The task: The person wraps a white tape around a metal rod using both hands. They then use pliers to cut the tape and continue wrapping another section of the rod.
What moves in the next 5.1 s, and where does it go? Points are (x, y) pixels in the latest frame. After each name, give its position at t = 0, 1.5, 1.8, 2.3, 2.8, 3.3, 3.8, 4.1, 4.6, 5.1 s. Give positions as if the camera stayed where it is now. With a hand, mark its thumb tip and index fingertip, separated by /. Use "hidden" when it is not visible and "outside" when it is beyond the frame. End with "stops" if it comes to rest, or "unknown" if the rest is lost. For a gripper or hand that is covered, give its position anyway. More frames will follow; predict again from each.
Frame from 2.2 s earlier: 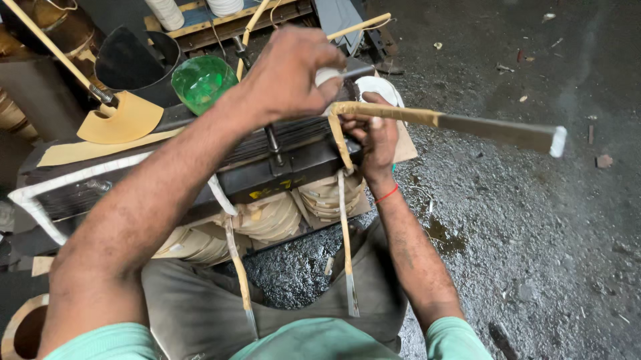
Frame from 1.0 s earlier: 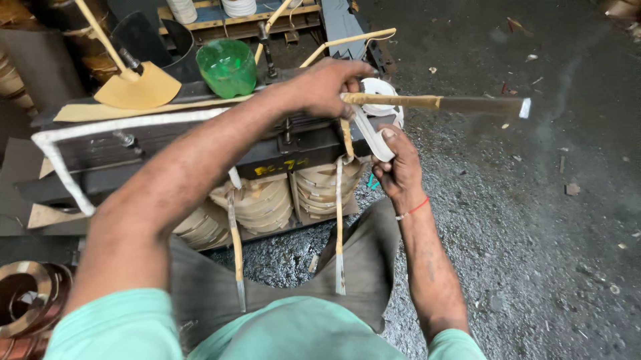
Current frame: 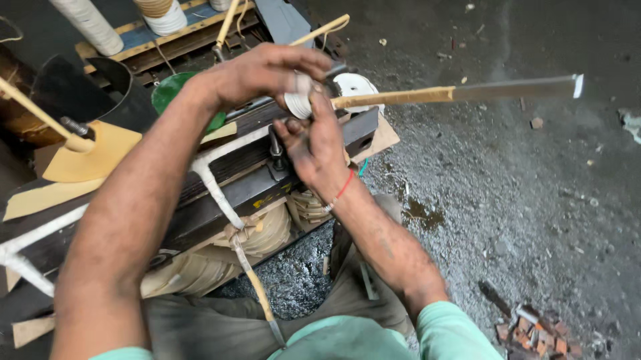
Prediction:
small white tape roll: (298, 101) (313, 126) (308, 125) (306, 131) (308, 158) (312, 159) (366, 144) (367, 111) (343, 126) (315, 144)
left hand: (313, 88)/(333, 71) (291, 61)/(281, 63) (316, 169)/(308, 129) (310, 157)/(313, 132) (327, 159)/(325, 157) (336, 176)/(343, 174) (312, 148)/(299, 128) (317, 129)/(317, 113) (325, 124)/(329, 104) (323, 148)/(316, 145)
right hand: (318, 90)/(305, 86) (316, 128)/(351, 93) (313, 123)/(339, 84) (315, 133)/(341, 92) (336, 138)/(344, 105) (319, 143)/(321, 127) (370, 124)/(353, 129) (365, 90)/(351, 94) (334, 79)/(330, 91) (362, 125)/(359, 127)

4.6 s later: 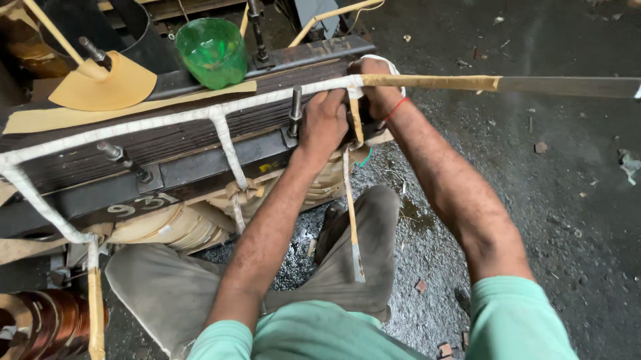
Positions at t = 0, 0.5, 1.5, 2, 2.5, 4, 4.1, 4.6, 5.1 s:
small white tape roll: (359, 109) (329, 121) (376, 153) (379, 123) hidden (349, 183) (370, 189) (380, 115) (361, 116)
left hand: (341, 105)/(349, 85) (336, 127)/(330, 122) (386, 171)/(391, 158) (344, 135)/(339, 99) (346, 120)/(345, 103) (353, 208)/(358, 201) (362, 211)/(362, 204) (352, 138)/(351, 118) (358, 125)/(352, 102)
right hand: (358, 61)/(351, 73) (379, 111)/(375, 113) (388, 155)/(371, 142) (385, 101)/(382, 101) (353, 61)/(354, 83) (355, 180)/(355, 156) (379, 180)/(380, 153) (392, 93)/(396, 93) (362, 86)/(365, 77)

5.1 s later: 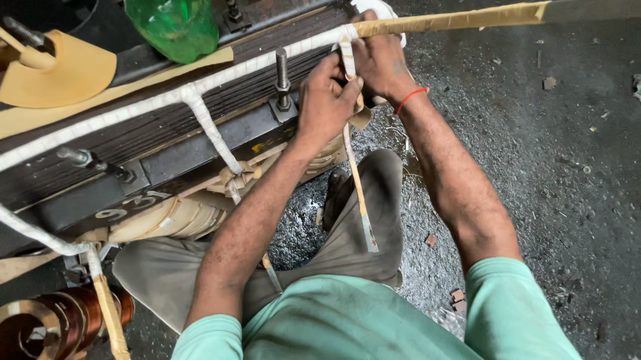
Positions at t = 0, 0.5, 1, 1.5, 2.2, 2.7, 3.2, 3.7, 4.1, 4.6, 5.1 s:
small white tape roll: (357, 73) (335, 78) (325, 80) (325, 95) (326, 119) (321, 148) (326, 154) (331, 161) (364, 164) (373, 84) (357, 56)
left hand: (355, 84)/(345, 58) (337, 98)/(332, 53) (326, 99)/(324, 56) (326, 116)/(321, 85) (332, 130)/(316, 119) (326, 148)/(310, 145) (323, 172)/(316, 162) (340, 176)/(340, 157) (360, 181)/(361, 155) (349, 100)/(337, 84) (331, 104)/(321, 61)
right hand: (355, 36)/(357, 25) (340, 47)/(333, 45) (347, 63)/(333, 48) (354, 80)/(350, 52) (351, 86)/(348, 92) (371, 118)/(361, 108) (332, 155)/(341, 123) (346, 156)/(346, 119) (377, 148)/(362, 135) (381, 56)/(373, 66) (346, 51)/(351, 38)

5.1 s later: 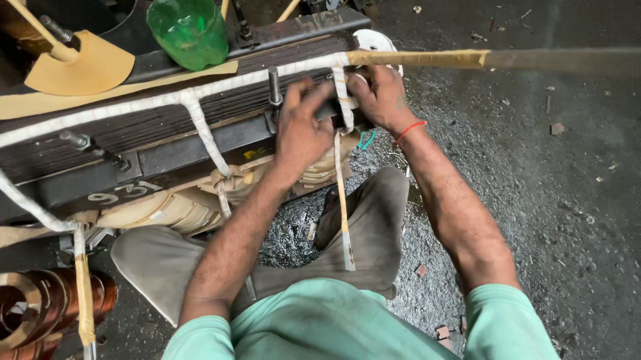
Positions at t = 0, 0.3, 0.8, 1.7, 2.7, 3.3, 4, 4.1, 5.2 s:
small white tape roll: (358, 82) (345, 86) (326, 91) (328, 167) (336, 190) (373, 126) (345, 100) (346, 98) (307, 125)
left hand: (329, 123)/(323, 83) (339, 123)/(328, 70) (331, 103)/(330, 71) (311, 150)/(301, 133) (320, 114)/(318, 92) (327, 140)/(334, 110) (331, 96)/(341, 80) (333, 102)/(345, 75) (313, 120)/(311, 95)
right hand: (348, 76)/(354, 64) (345, 69)/(346, 67) (346, 65)/(346, 62) (328, 159)/(350, 136) (337, 178)/(339, 154) (378, 104)/(369, 116) (346, 71)/(346, 75) (351, 67)/(344, 68) (387, 85)/(383, 68)

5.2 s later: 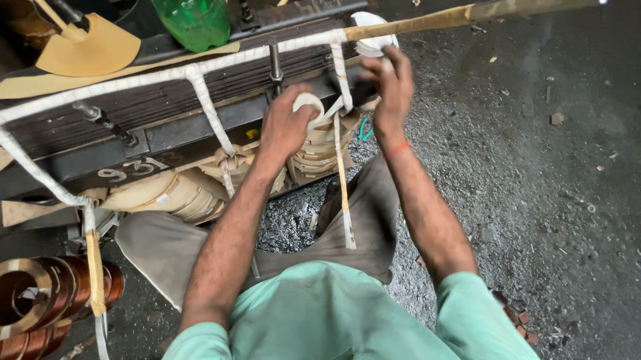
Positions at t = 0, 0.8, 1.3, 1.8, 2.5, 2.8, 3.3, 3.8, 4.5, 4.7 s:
small white tape roll: (307, 108) (326, 137) (410, 108) (371, 109) (322, 110) (327, 113) (366, 82) (362, 74) (352, 67) (350, 66)
left hand: (313, 103)/(311, 79) (318, 138)/(334, 128) (327, 120)/(322, 81) (339, 80)/(348, 74) (318, 102)/(326, 107) (317, 103)/(331, 118) (340, 105)/(339, 85) (347, 96)/(350, 63) (338, 91)/(346, 66) (337, 88)/(347, 63)
right hand: (385, 67)/(381, 51) (330, 134)/(343, 113) (406, 91)/(402, 88) (358, 59)/(353, 61) (340, 129)/(342, 100) (345, 120)/(320, 89) (382, 82)/(370, 71) (357, 75)/(358, 49) (356, 84)/(355, 67) (352, 85)/(354, 72)

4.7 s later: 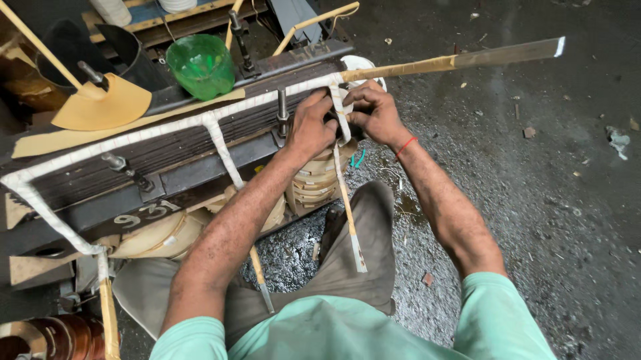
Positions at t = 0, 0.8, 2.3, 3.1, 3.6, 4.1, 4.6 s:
small white tape roll: (343, 101) (328, 128) (359, 114) (345, 100) (331, 113) (314, 129) (347, 140)
left hand: (333, 122)/(340, 99) (334, 134)/(318, 123) (327, 128)/(328, 110) (333, 124)/(332, 95) (323, 122)/(321, 107) (315, 143)/(297, 128) (366, 154)/(342, 135)
right hand: (345, 118)/(346, 106) (348, 122)/(352, 86) (350, 131)/(360, 102) (354, 107)/(352, 86) (330, 93)/(322, 88) (353, 114)/(357, 94) (355, 149)/(337, 112)

